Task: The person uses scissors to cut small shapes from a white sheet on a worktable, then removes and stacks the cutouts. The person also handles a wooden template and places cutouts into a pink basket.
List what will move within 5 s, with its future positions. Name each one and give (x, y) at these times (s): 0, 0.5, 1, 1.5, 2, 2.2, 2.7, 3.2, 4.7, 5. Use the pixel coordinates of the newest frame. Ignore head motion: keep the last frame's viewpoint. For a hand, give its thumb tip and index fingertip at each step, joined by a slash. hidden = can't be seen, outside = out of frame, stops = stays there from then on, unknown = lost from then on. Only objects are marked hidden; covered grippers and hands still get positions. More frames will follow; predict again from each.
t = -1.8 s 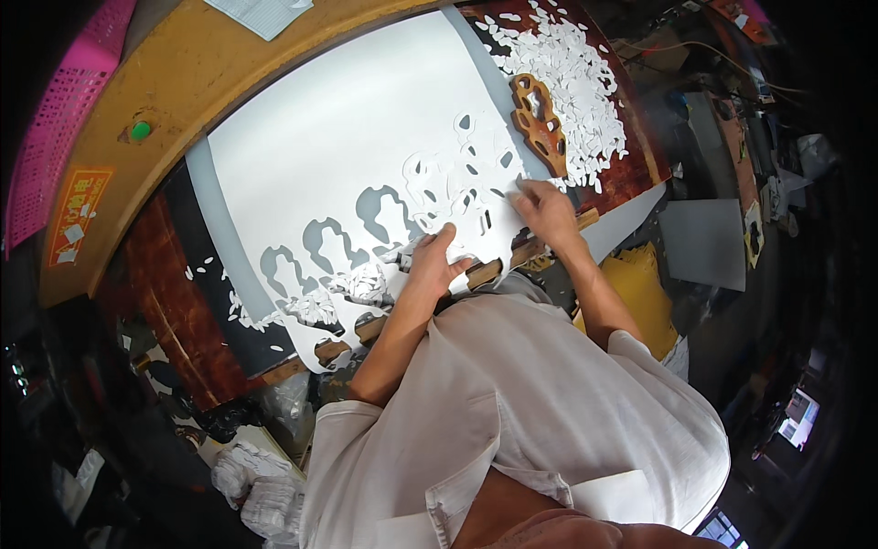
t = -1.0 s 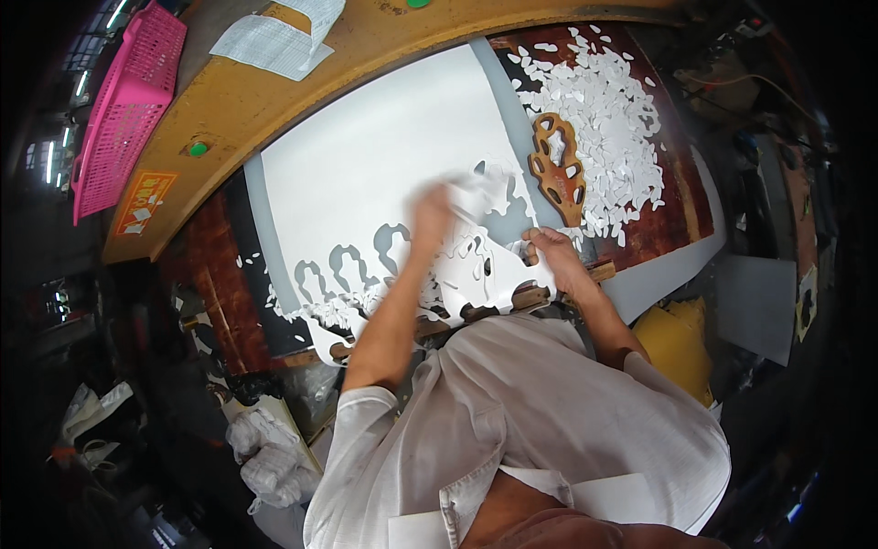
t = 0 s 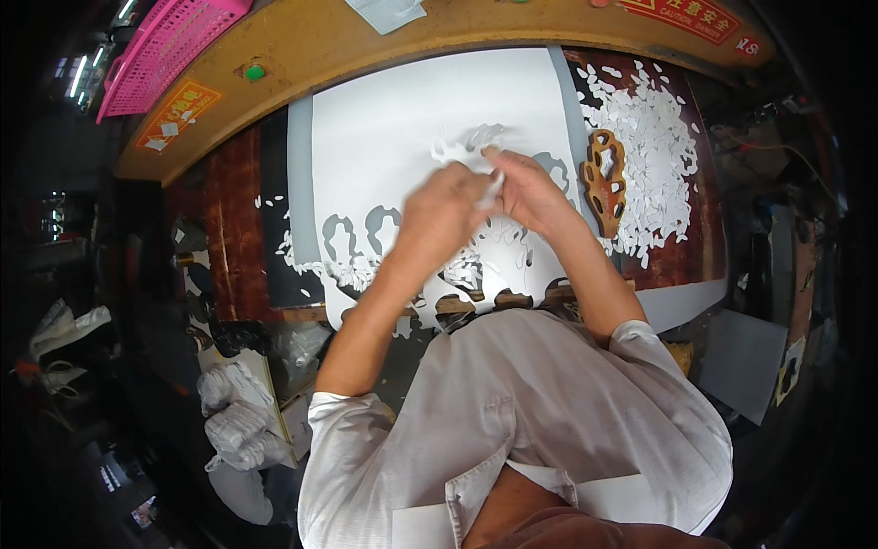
white perforated cutout: (473, 165) (496, 182) (510, 253) (515, 254) (509, 240) (504, 240) (512, 238) (501, 251) (483, 250) (495, 266)
left hand: (483, 201)/(483, 185) (469, 264)/(472, 267) (491, 249)/(503, 253) (496, 235)/(507, 229) (481, 212)/(502, 209) (478, 208)/(501, 205) (486, 207)/(509, 208) (490, 199)/(507, 202) (480, 218)/(484, 232) (478, 212)/(480, 229)
right hand: (498, 147)/(473, 155) (501, 174)/(498, 166) (529, 252)/(539, 247) (501, 196)/(510, 170) (498, 198)/(498, 183) (508, 214)/(504, 194) (516, 208)/(496, 180) (524, 267)/(513, 250) (502, 248)/(487, 237) (528, 282)/(513, 271)

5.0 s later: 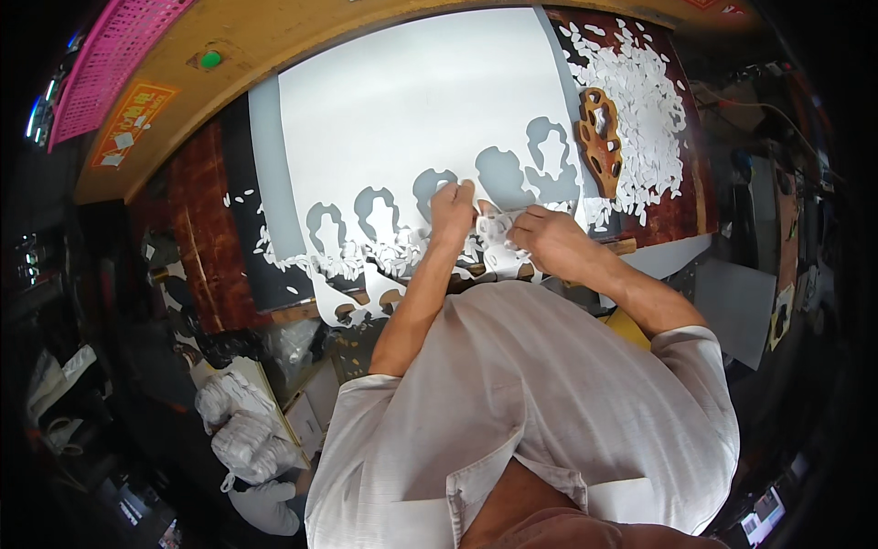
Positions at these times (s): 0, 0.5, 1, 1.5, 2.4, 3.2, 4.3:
white perforated cutout: (497, 236) (511, 196) (514, 212) (458, 215) (463, 218) (364, 235) (209, 256)
white perforated cutout: hidden hidden hidden hidden (506, 182) hidden (496, 198)
left hand: (470, 181)/(473, 199) (465, 197)/(451, 187) (476, 175)/(476, 169) (447, 198)/(450, 190) (449, 219)/(462, 217) (353, 199)/(345, 179) (502, 237)/(496, 226)
right hand: (533, 249)/(517, 239) (526, 157)/(530, 126) (542, 207)/(534, 200) (514, 171)/(508, 167) (513, 218)/(533, 209) (458, 208)/(446, 205) (526, 206)/(529, 203)

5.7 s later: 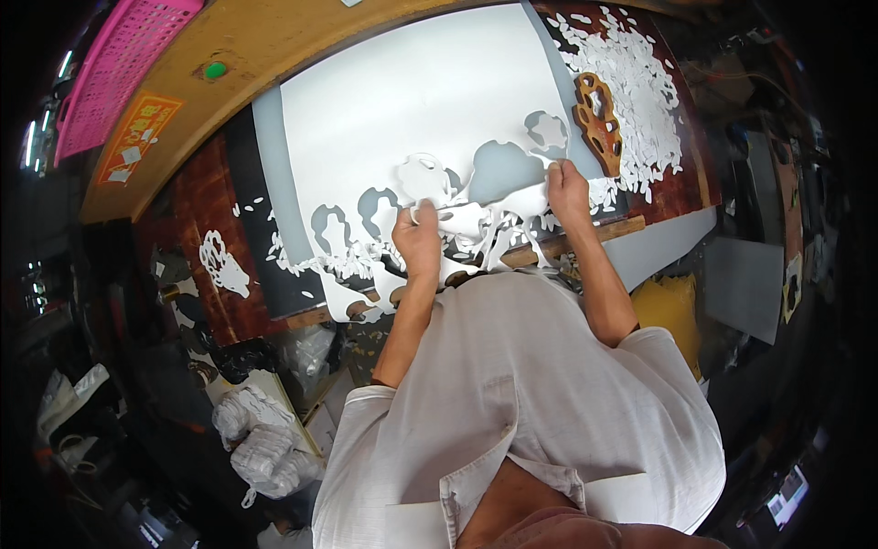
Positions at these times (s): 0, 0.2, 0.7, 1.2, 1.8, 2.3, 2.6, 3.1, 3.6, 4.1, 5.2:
white perforated cutout: (442, 199) (455, 194) (456, 173) (460, 211) (455, 209) (451, 196) (468, 209) (471, 210) (471, 195) (473, 211) (504, 195)
left hand: (428, 200)/(434, 214) (444, 193)/(443, 214) (485, 207)/(471, 187) (490, 201)/(470, 217) (493, 194)/(483, 208) (482, 161)/(473, 176) (499, 174)/(484, 182) (504, 164)/(490, 174) (498, 144)/(484, 155) (507, 145)/(498, 140) (485, 184)/(493, 202)
right hand: (553, 161)/(552, 161) (537, 175)/(538, 150) (492, 227)/(504, 223) (505, 225)/(515, 222) (505, 230)/(515, 234) (521, 264)/(529, 264) (501, 204)/(511, 190) (502, 206)/(516, 211) (510, 215)/(525, 217) (504, 205)/(509, 212) (510, 197)/(510, 192)

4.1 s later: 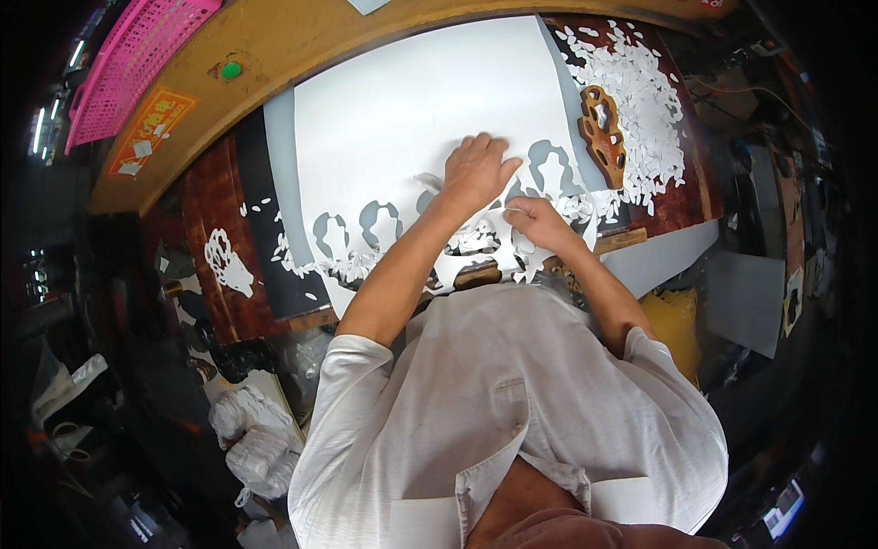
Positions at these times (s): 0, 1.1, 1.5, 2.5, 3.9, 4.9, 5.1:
white perforated cutout: (477, 220) (509, 205) (522, 209) (512, 211) (527, 234) (520, 213) (529, 228)
left hand: (513, 155)/(504, 150) (490, 193)/(497, 211) (496, 201)/(494, 210) (493, 196)/(503, 218) (503, 250)/(513, 257) (508, 253)/(515, 253) (504, 262)/(504, 258)
right hand: (508, 214)/(513, 222) (515, 207)/(515, 202) (511, 218)/(503, 211) (526, 217)/(525, 213) (559, 217)/(555, 211) (531, 206)/(535, 201) (548, 229)/(552, 230)

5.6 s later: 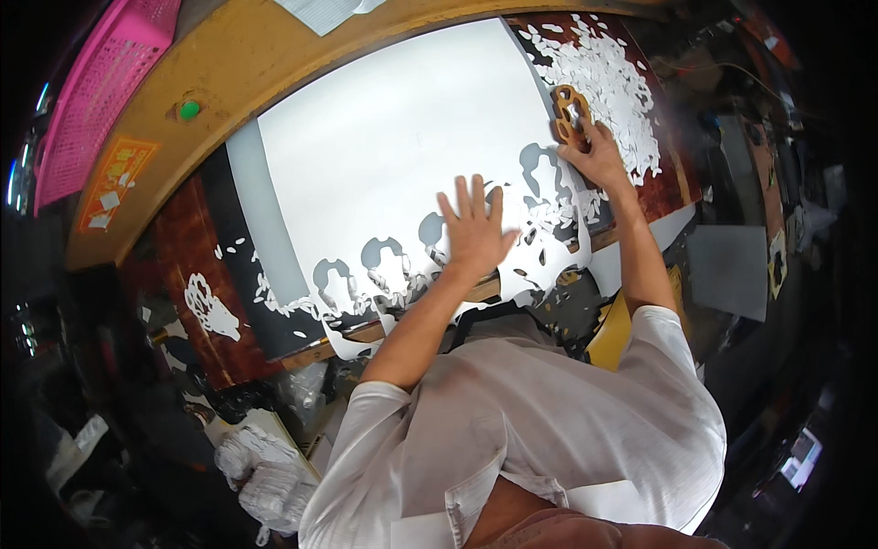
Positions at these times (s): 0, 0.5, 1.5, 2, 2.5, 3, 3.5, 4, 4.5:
wooden cutting die template: (572, 121) (570, 115) (337, 171) (304, 190) (307, 196) (309, 202) (299, 172) hidden hidden
large white sheet: (409, 158) (416, 161) (435, 150) (426, 155) stops
red-brown sliding board with cutting mats: (409, 192) (409, 192) (409, 192) (409, 192) (409, 192) (394, 191) (385, 172) (398, 200) (389, 291)
left hand: (516, 230)/(495, 187) (548, 243)/(546, 225) (341, 245)/(308, 215) (317, 260)/(276, 243) (313, 256)/(275, 240) (310, 264)/(274, 246) (299, 282)/(299, 290) (292, 281)/(295, 281) (319, 352)/(319, 354)
right hand: (565, 150)/(583, 123) (559, 140)/(574, 115) (337, 206)/(338, 174) (301, 230)/(289, 202) (308, 236)/(293, 216) (328, 202)/(326, 177) (389, 185)/(390, 184) (571, 172)/(592, 152) (443, 323)/(449, 319)

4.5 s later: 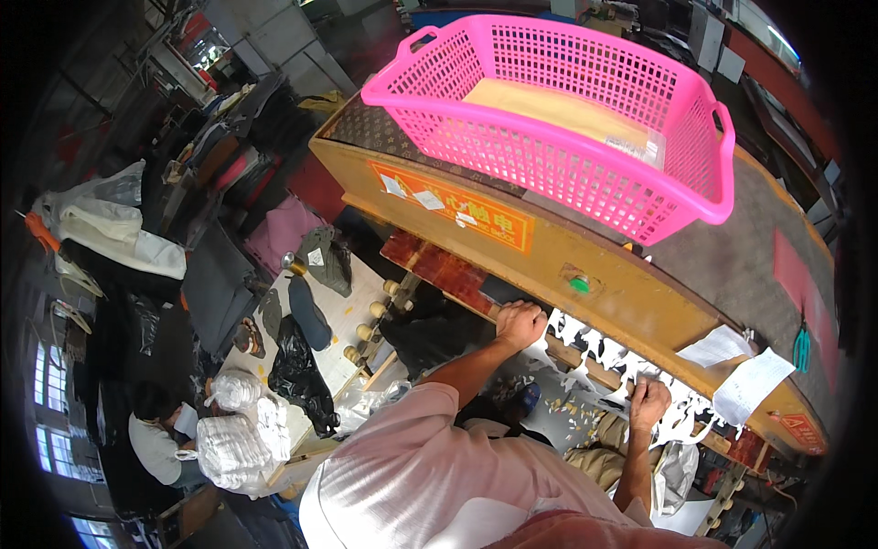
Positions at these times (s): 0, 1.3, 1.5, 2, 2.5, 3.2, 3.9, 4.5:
wooden cutting die template: hidden (602, 407) (605, 414) (598, 385) hidden hidden (595, 329) (644, 386)
red-brown sliding board with cutting mats: (583, 350) (548, 424) (548, 424) (561, 401) (579, 352) (567, 351) (553, 394) (553, 394)
left hand: (540, 314)/(534, 318) (531, 432)/(518, 432) (530, 431)/(517, 432) (546, 400)/(534, 404) (558, 353)/(551, 350) (568, 333)/(562, 331) (568, 341)/(569, 342) (568, 405)/(563, 394)
right hand: (644, 381)/(645, 384) (596, 422)/(613, 396) (585, 432)/(607, 406) (568, 416)/(582, 394) (717, 373)/(725, 378) (618, 360)/(620, 363) (583, 361)/(606, 335) (639, 398)/(654, 378)

